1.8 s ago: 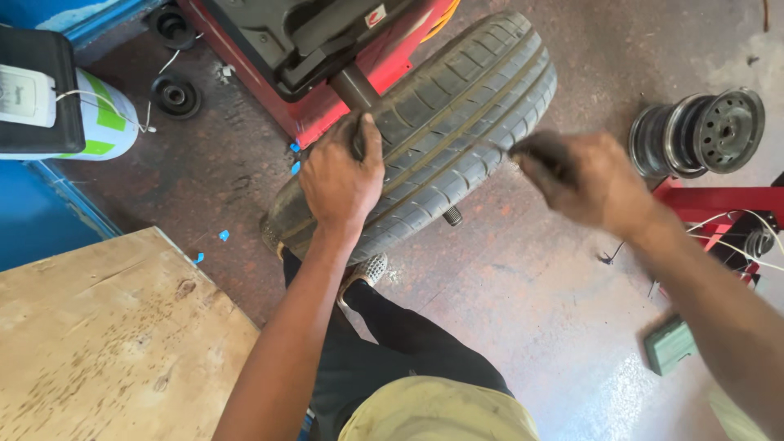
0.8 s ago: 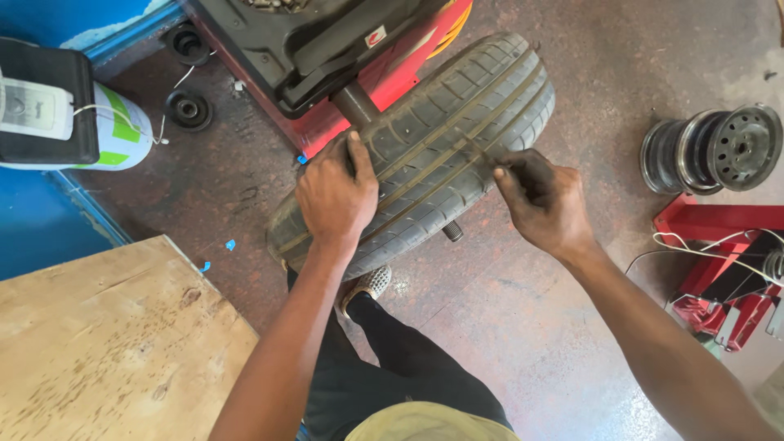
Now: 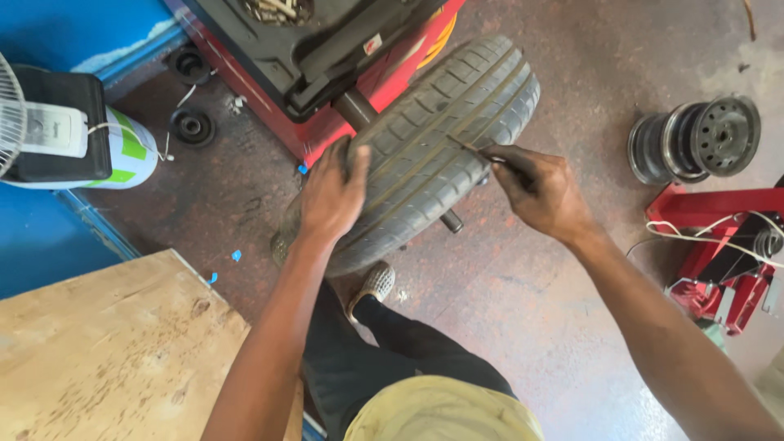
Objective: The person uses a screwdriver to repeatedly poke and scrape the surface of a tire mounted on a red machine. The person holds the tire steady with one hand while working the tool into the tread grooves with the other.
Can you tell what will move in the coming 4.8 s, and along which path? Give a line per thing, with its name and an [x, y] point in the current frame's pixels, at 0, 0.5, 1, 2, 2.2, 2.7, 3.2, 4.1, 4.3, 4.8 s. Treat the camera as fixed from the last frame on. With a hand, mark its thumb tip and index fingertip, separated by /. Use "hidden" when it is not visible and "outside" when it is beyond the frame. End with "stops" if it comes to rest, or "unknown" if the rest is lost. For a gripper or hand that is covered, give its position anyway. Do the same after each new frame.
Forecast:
black car tire: [414, 153] [411, 144] [391, 147] [398, 148] [398, 145] [391, 137] [395, 146] [401, 137] [392, 125] [390, 122]
black-handled screwdriver: [492, 158] [450, 171] [460, 132] [483, 137] [488, 129] [462, 143] [459, 154] [486, 108] [469, 111] [474, 125]
left hand: [358, 151]/[339, 136] [365, 149]/[341, 131] [369, 136]/[343, 124] [367, 127]/[343, 122] [366, 130]/[344, 122] [362, 132]/[341, 123] [353, 140]/[338, 137] [386, 120]/[361, 104] [379, 123]/[355, 103] [375, 119]/[354, 104]
right hand: [495, 168]/[487, 150] [474, 190]/[441, 157] [450, 149]/[430, 140] [490, 152]/[474, 141] [489, 141]/[482, 137] [486, 165]/[458, 136] [477, 171]/[460, 154] [502, 116]/[474, 111] [514, 114]/[481, 114] [505, 159]/[483, 134]

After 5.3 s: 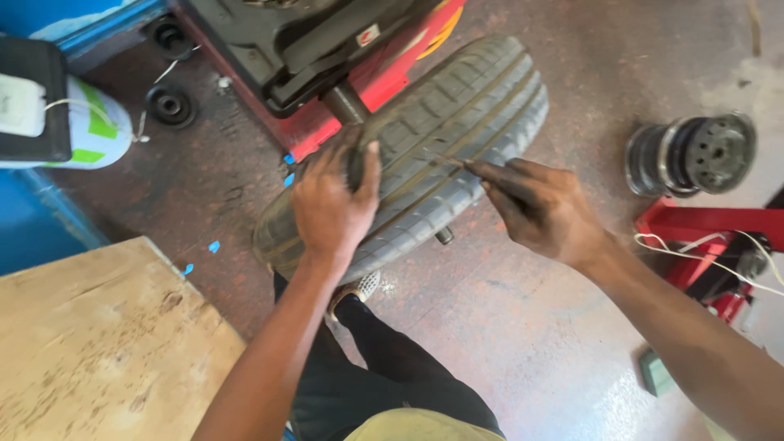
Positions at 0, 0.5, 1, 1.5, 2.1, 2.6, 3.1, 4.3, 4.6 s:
black car tire: [410, 157] [409, 161] [413, 154] [390, 165] [396, 156] [403, 158] [406, 157] [402, 165] [402, 152]
black-handled screwdriver: [478, 169] [489, 162] [483, 160] [451, 115] [474, 136] [485, 145] [481, 159] [492, 137] [474, 134]
left hand: [370, 147]/[354, 129] [385, 156]/[349, 131] [391, 150]/[352, 125] [392, 153]/[350, 129] [393, 154]/[351, 129] [400, 142]/[356, 116] [406, 148]/[366, 124] [372, 166]/[337, 137] [399, 155]/[353, 121]
right hand: [492, 181]/[476, 154] [499, 182]/[486, 161] [493, 173]/[476, 156] [474, 139]/[488, 126] [522, 192]/[500, 175] [486, 153]/[471, 137] [506, 181]/[487, 162] [492, 151]/[485, 131] [474, 150]/[461, 132]

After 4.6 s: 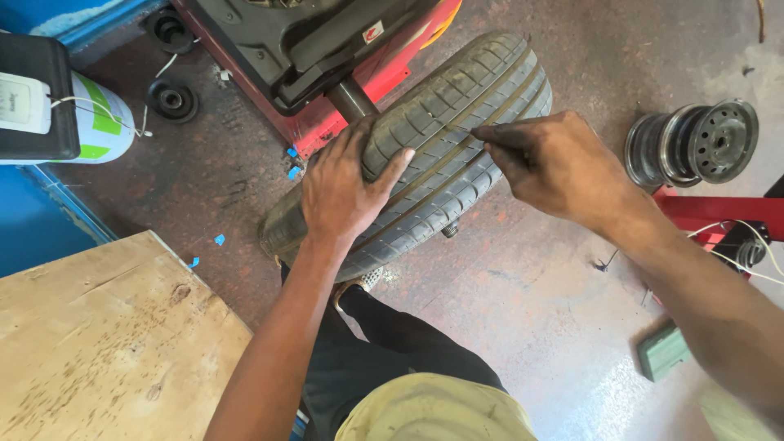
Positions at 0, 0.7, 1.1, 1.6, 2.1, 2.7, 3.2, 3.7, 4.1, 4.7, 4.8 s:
black car tire: [414, 153] [426, 152] [413, 156] [415, 161] [428, 150] [430, 164] [430, 155] [450, 151] [451, 142] [474, 99] [467, 102]
black-handled screwdriver: [488, 137] [492, 164] [484, 143] [481, 165] [505, 182] [474, 189] [543, 168] [536, 132] [503, 128] [534, 152] [538, 144]
left hand: [412, 157]/[365, 122] [412, 158]/[371, 122] [409, 156]/[367, 122] [408, 159]/[368, 124] [404, 162]/[365, 125] [376, 191]/[350, 146] [410, 148]/[373, 113] [442, 127]/[407, 79] [465, 122]/[433, 68] [458, 92]/[447, 51] [456, 95]/[445, 54]
right hand: [488, 153]/[475, 135] [507, 182]/[491, 158] [513, 147]/[513, 154] [488, 176]/[477, 152] [519, 198]/[507, 177] [489, 203]/[471, 181] [548, 178]/[543, 164] [537, 161]/[530, 157] [512, 129]/[516, 136] [535, 156]/[534, 159] [535, 150]/[534, 156]

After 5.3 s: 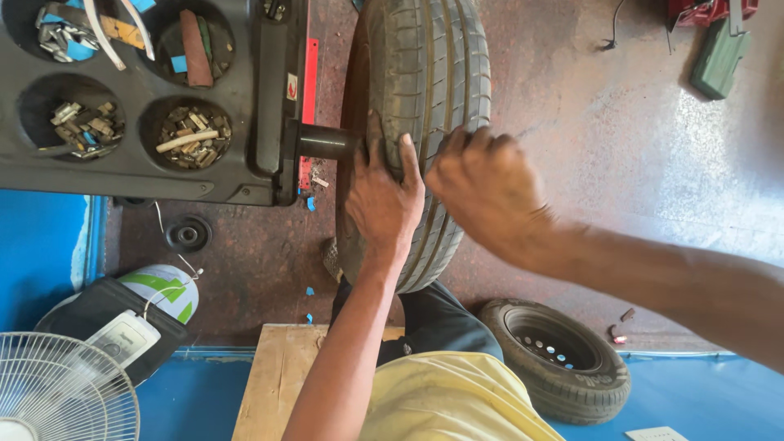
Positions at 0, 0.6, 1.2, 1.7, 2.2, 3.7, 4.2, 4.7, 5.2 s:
black car tire: [416, 137] [418, 160] [408, 167] [416, 161] [416, 163] [397, 172] [399, 164] [403, 154] [406, 159]
black-handled screwdriver: [441, 152] [446, 121] [452, 90] [471, 95] [480, 129] [453, 103] [456, 118] [464, 121] [468, 131]
left hand: [408, 140]/[371, 110] [407, 141]/[377, 118] [399, 140]/[372, 126] [389, 140]/[373, 134] [389, 135]/[369, 118] [375, 128]/[376, 138] [366, 142]/[357, 131] [364, 152]/[352, 138] [367, 160]/[356, 144]
right hand: [469, 177]/[477, 168] [463, 126]/[467, 119] [476, 90]/[483, 78] [470, 108]/[464, 107] [485, 139]/[487, 128] [459, 120]/[464, 99] [443, 137]/[452, 120] [470, 126]/[468, 115] [479, 131]/[486, 119]

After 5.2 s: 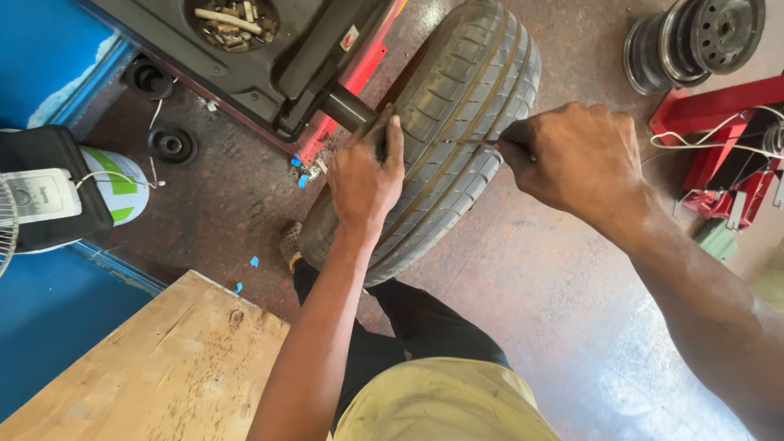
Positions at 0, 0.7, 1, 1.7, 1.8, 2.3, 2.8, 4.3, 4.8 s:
black car tire: [426, 141] [424, 147] [425, 150] [429, 151] [435, 155] [430, 144] [414, 152] [422, 147] [424, 146]
black-handled screwdriver: [492, 143] [468, 140] [490, 135] [568, 121] [584, 124] [475, 166] [447, 164] [501, 157] [512, 163]
left hand: [393, 119]/[388, 106] [395, 117]/[389, 111] [391, 124]/[388, 124] [380, 142]/[379, 141] [391, 163]/[374, 139] [399, 172]/[355, 129] [404, 164]/[358, 126] [406, 134]/[362, 116] [351, 179]/[329, 151]
right hand: [503, 146]/[513, 142] [493, 160]/[504, 159] [497, 141]/[500, 141] [542, 118]/[545, 126] [555, 113]/[553, 111] [485, 178]/[475, 168] [485, 180]/[493, 185] [506, 165]/[507, 154] [505, 153]/[505, 155]

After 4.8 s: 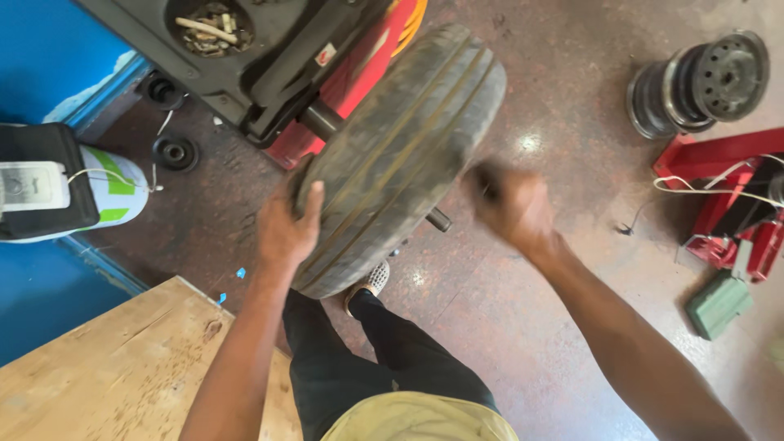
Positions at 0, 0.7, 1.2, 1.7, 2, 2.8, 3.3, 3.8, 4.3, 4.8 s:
black car tire: [394, 159] [402, 160] [390, 152] [398, 151] [386, 153] [371, 157] [381, 166] [382, 156] [377, 151] [382, 164]
black-handled screwdriver: [480, 181] [462, 163] [409, 166] [466, 169] [448, 153] [463, 145] [478, 162] [464, 152] [465, 143] [477, 170]
left hand: [319, 183]/[306, 158] [352, 168]/[333, 146] [352, 168]/[332, 146] [343, 178]/[328, 151] [349, 165]/[330, 145] [353, 145]/[333, 135] [353, 150]/[334, 136] [355, 145]/[333, 133] [349, 146]/[329, 134] [354, 140]/[332, 132]
right hand: [472, 170]/[474, 173] [456, 167]/[468, 172] [437, 179]/[454, 177] [475, 178]/[483, 184] [445, 162]/[472, 168] [463, 146]/[469, 162] [481, 171]/[493, 175] [496, 172]/[510, 170] [487, 144]/[521, 143] [486, 179]/[492, 182]

